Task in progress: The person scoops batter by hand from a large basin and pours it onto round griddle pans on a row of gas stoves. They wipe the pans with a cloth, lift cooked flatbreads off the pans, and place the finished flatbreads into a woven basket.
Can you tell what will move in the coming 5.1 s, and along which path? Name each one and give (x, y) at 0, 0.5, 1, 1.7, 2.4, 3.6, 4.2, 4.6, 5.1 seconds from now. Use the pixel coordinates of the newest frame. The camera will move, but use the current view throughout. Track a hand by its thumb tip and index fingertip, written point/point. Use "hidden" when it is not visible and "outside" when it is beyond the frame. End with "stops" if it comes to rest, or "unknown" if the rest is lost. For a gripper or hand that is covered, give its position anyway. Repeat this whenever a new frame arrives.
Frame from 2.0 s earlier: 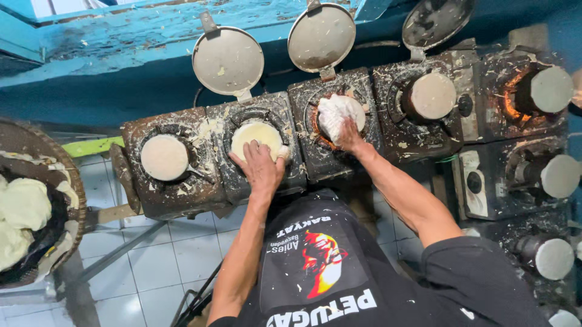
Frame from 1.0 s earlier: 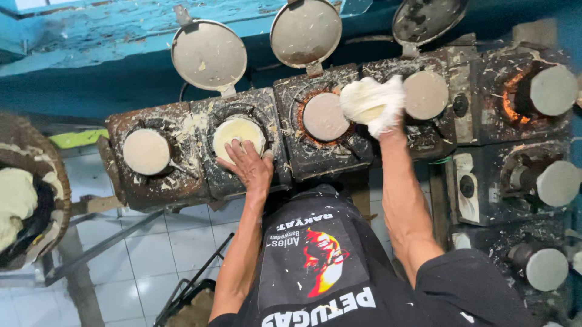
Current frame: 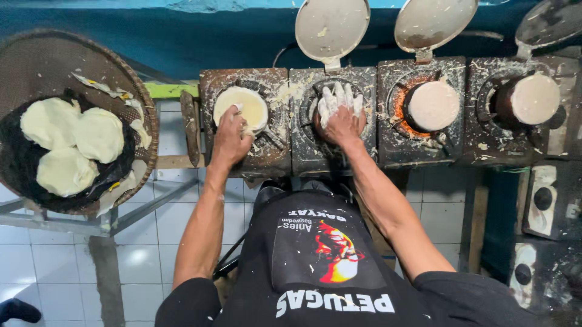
white lump of sticky dough: (338, 103) (345, 104) (357, 113) (360, 110) (378, 107) (278, 150) (267, 156) (250, 108) (265, 105)
stack of thin pale flatbreads: (241, 110) (244, 110) (245, 110) (241, 109) (239, 114) (57, 165) (64, 174) stops
left hand: (249, 132)/(244, 119) (252, 121)/(245, 111) (258, 125)/(249, 113) (262, 126)/(245, 114) (275, 126)/(251, 111) (10, 184)/(15, 167) (80, 178)/(49, 171) (94, 170)/(70, 157) (178, 122)/(207, 119)
right hand: (321, 107)/(323, 89) (337, 102)/(343, 81) (344, 107)/(351, 86) (327, 112)/(331, 96) (406, 84)/(371, 86) (286, 129)/(269, 126) (266, 139)/(260, 134) (239, 105)/(241, 100) (251, 133)/(263, 122)

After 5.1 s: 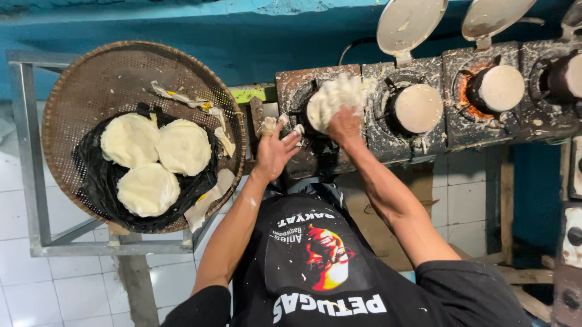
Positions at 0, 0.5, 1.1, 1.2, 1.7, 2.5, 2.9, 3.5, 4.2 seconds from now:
white lump of sticky dough: (336, 100) (329, 107) (429, 90) (376, 99) (377, 134) (526, 320) outside outside outside
left hand: (268, 122)/(284, 118) (271, 118)/(291, 113) (275, 118)/(296, 114) (275, 120)/(296, 114) (283, 144)/(299, 138) (518, 240)/(518, 241) (528, 277)/(525, 281) outside outside
right hand: (323, 129)/(331, 117) (308, 113)/(317, 92) (437, 81)/(415, 71) (408, 78)/(385, 74) (402, 116)/(380, 104) outside/(534, 307) outside outside outside

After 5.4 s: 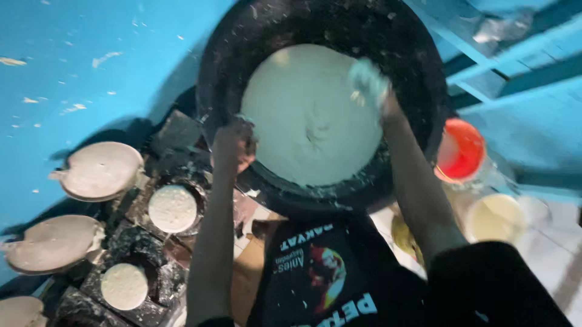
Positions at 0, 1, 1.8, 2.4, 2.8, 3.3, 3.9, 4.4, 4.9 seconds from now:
white lump of sticky dough: (367, 84) (334, 138) (322, 151) (328, 150) (276, 152) (173, 190) (182, 196) (164, 214) (164, 185)
stack of thin pale flatbreads: (173, 209) (173, 209) (173, 209) (176, 202) (191, 209) (127, 277) (122, 279) (125, 275) (120, 280)
left hand: (253, 139)/(252, 125) (130, 210)/(142, 206) (133, 181)/(129, 171) (172, 202)/(151, 202) (181, 220)/(170, 215) (127, 289)/(94, 289) (129, 290)/(98, 290) (153, 265)/(136, 265) (147, 260)/(128, 267)
right hand: (372, 78)/(361, 71) (341, 121)/(326, 118) (336, 148)/(320, 133) (317, 155)/(330, 133) (284, 129)/(259, 133) (174, 210)/(172, 205) (191, 212)/(188, 205) (162, 226)/(160, 216) (165, 177)/(162, 182)

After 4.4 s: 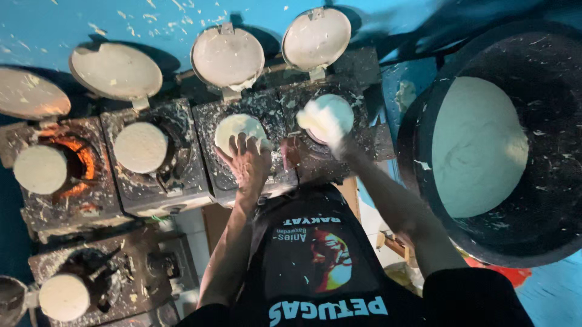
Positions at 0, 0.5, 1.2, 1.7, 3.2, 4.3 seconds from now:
white lump of sticky dough: (321, 122) (358, 103) (376, 115) (337, 161) (223, 150) (273, 112)
stack of thin pale flatbreads: (240, 137) (240, 137) (236, 136) (228, 138) (142, 144) (138, 142)
left hand: (265, 149)/(251, 137) (267, 142)/(249, 134) (254, 147)/(235, 138) (226, 145)/(217, 139) (169, 170)/(158, 151) (163, 150)/(151, 143)
right hand: (313, 129)/(311, 120) (372, 99)/(353, 99) (394, 99)/(368, 105) (343, 140)/(323, 136) (207, 163)/(210, 147) (261, 99)/(264, 90)

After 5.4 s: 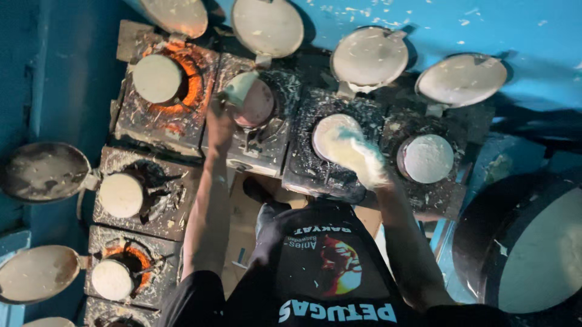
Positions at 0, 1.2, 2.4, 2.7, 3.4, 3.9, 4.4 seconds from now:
white lump of sticky dough: (357, 154) (256, 94) (311, 77) (289, 97) (298, 119) (258, 150) (244, 112)
stack of thin pale flatbreads: (239, 89) (113, 195) (108, 192) (94, 188) stops
left hand: (233, 100)/(232, 93) (136, 219)/(129, 208) (123, 202)/(103, 185) (163, 121)/(155, 102) (150, 69)/(147, 59) (159, 66)/(125, 48) (166, 79)/(145, 72)
right hand: (358, 140)/(345, 137) (242, 109)/(249, 106) (306, 73)/(317, 68) (282, 92)/(287, 89) (300, 106)/(290, 103) (262, 128)/(248, 138) (263, 82)/(237, 85)

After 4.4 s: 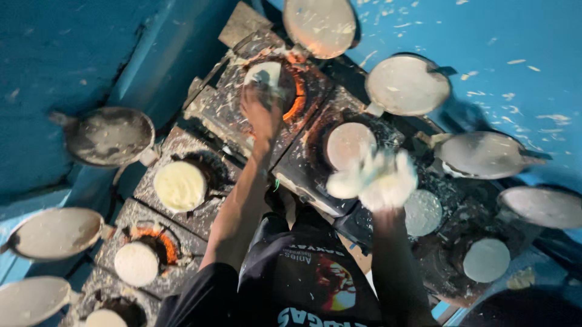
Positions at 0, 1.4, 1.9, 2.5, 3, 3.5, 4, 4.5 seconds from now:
white lump of sticky dough: (375, 180) (265, 87) (275, 81) (329, 41) (298, 102) (249, 178) (174, 171) (175, 176)
stack of thin pale flatbreads: (180, 186) (173, 186) (176, 186) (176, 186) (175, 185) (109, 215) (116, 271) (125, 271)
left hand: (279, 91)/(261, 76) (203, 205)/(194, 189) (201, 203)/(191, 191) (207, 205)/(186, 186) (204, 206)/(186, 186) (120, 220)/(111, 201) (152, 276)/(141, 267) (158, 274)/(143, 262)
right hand: (409, 162)/(381, 153) (240, 101)/(245, 83) (260, 85)/(265, 72) (324, 28)/(312, 28) (316, 62)/(284, 68) (228, 175)/(228, 174) (164, 187)/(159, 177) (167, 198)/(165, 181)

